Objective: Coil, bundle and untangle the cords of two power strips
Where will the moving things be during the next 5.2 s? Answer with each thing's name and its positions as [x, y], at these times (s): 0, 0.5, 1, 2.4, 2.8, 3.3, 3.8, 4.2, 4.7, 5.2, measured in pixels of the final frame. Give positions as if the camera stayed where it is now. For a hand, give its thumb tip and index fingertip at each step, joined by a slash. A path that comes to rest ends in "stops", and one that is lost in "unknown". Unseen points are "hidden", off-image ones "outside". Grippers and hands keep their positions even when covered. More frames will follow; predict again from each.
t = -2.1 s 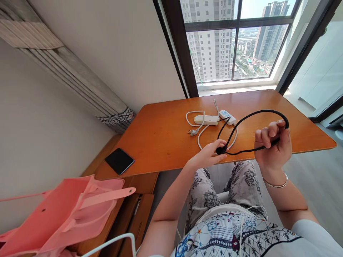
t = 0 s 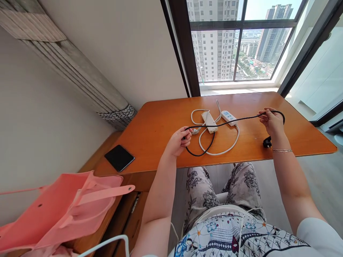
cream power strip with black cord: [210, 121] [210, 122] [209, 121] [211, 139] [214, 143] [214, 149] [215, 147] [215, 148] [215, 149] [225, 150]
left hand: [191, 129]/[191, 131] [201, 128]/[202, 135] [217, 146]/[219, 145] [209, 116]/[208, 120] [220, 119]/[218, 125] [222, 118]/[222, 125] [225, 120]/[223, 122] [220, 113]/[215, 122] [220, 115]/[216, 124] [200, 98]/[205, 115]
right hand: [264, 107]/[266, 109] [222, 131]/[221, 120] [229, 104]/[225, 111] [221, 129]/[220, 130] [221, 126]/[218, 119] [220, 123]/[218, 114] [222, 118]/[223, 122] [230, 120]/[226, 117] [234, 117]/[231, 118] [242, 108]/[224, 112]

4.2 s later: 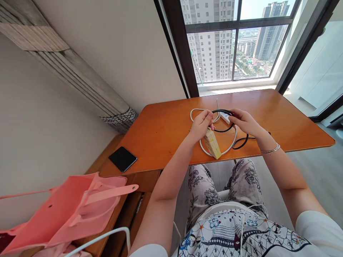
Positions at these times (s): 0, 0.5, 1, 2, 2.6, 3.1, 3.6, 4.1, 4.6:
cream power strip with black cord: [213, 145] [213, 146] [223, 147] [225, 146] [219, 154] [218, 158] [221, 158] [215, 160] [215, 158]
left hand: [217, 111]/[212, 120] [216, 112]/[213, 122] [195, 97]/[202, 113] [204, 108]/[207, 120] [211, 111]/[215, 123] [214, 115]/[215, 123] [222, 122]/[220, 124] [228, 130]/[228, 127] [216, 123]/[217, 120]
right hand: [226, 118]/[223, 115] [230, 114]/[228, 116] [236, 105]/[221, 110] [223, 127]/[220, 128] [222, 138]/[221, 139] [221, 148]/[220, 149] [231, 143]/[229, 144] [238, 127]/[240, 115] [232, 128]/[225, 131]

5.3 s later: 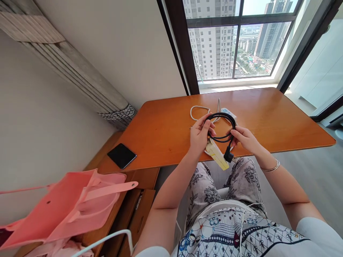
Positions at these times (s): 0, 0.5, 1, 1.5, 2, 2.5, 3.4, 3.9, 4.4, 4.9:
cream power strip with black cord: [217, 154] [221, 155] [220, 158] [220, 158] [217, 147] [224, 146] [222, 142] [224, 146] [230, 142] [231, 145]
left hand: [212, 118]/[213, 114] [210, 118]/[213, 121] [213, 119]/[215, 126] [212, 120]/[217, 127] [199, 115]/[206, 123] [212, 122]/[211, 129] [217, 130]/[217, 136] [217, 131]/[215, 126] [222, 142]/[221, 135] [224, 147]/[222, 140]
right hand: [228, 130]/[227, 136] [230, 124]/[228, 126] [236, 128]/[231, 128] [235, 128]/[228, 127] [219, 159]/[219, 145] [231, 153]/[224, 140] [234, 143]/[226, 137] [229, 149]/[229, 141] unknown

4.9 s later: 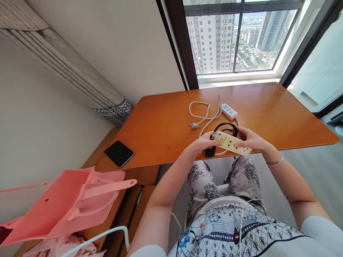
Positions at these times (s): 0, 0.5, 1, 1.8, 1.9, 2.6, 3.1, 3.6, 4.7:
left hand: [224, 145]/[222, 138] [224, 143]/[222, 137] [218, 151]/[219, 138] [216, 143]/[214, 132] [217, 144]/[215, 132] [219, 142]/[219, 135] [216, 137]/[217, 134] [217, 131]/[218, 128] [217, 131]/[214, 128]
right hand: [233, 146]/[228, 133] [234, 145]/[229, 134] [235, 142]/[232, 124] [236, 143]/[232, 126] [236, 144]/[232, 126] [233, 146]/[229, 128] [231, 145]/[225, 133] [230, 123]/[226, 128] [229, 122]/[232, 131]

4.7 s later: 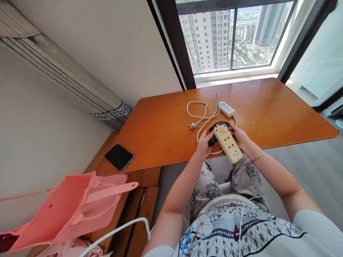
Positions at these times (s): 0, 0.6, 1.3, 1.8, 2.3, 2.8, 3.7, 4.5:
cream power strip with black cord: [228, 143] [228, 144] [225, 137] [227, 127] [230, 123] [261, 97] hidden [257, 94]
left hand: [215, 131]/[213, 128] [218, 132]/[217, 130] [210, 126]/[212, 128] [216, 129]/[214, 130] [223, 129]/[221, 126] [212, 129]/[212, 127] [216, 134]/[217, 133] [217, 134]/[217, 133]
right hand: [227, 120]/[230, 130] [226, 120]/[229, 129] [225, 147]/[226, 126] [232, 128]/[230, 128] [234, 122]/[235, 122] [263, 98]/[263, 98] unknown

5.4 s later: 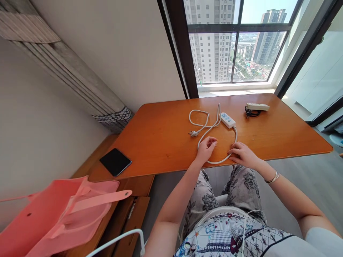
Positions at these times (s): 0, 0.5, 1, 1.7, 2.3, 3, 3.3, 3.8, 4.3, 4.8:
white power strip with white cord: [228, 120] [227, 125] [226, 128] [225, 128] [228, 131] [248, 150] [239, 178] [245, 163] [232, 160] [181, 134]
left hand: [217, 142]/[217, 142] [207, 145]/[208, 143] [199, 150]/[206, 144] [192, 146]/[189, 146] [171, 139]/[170, 140] [198, 153]/[207, 153] [222, 153]/[227, 146] [227, 169]/[230, 151] [228, 166]/[227, 164] [207, 151]/[219, 154]
right hand: [229, 157]/[227, 155] [227, 164]/[225, 164] [226, 170]/[224, 171] [236, 139]/[226, 135] [232, 141]/[228, 140] [242, 127]/[239, 126] unknown

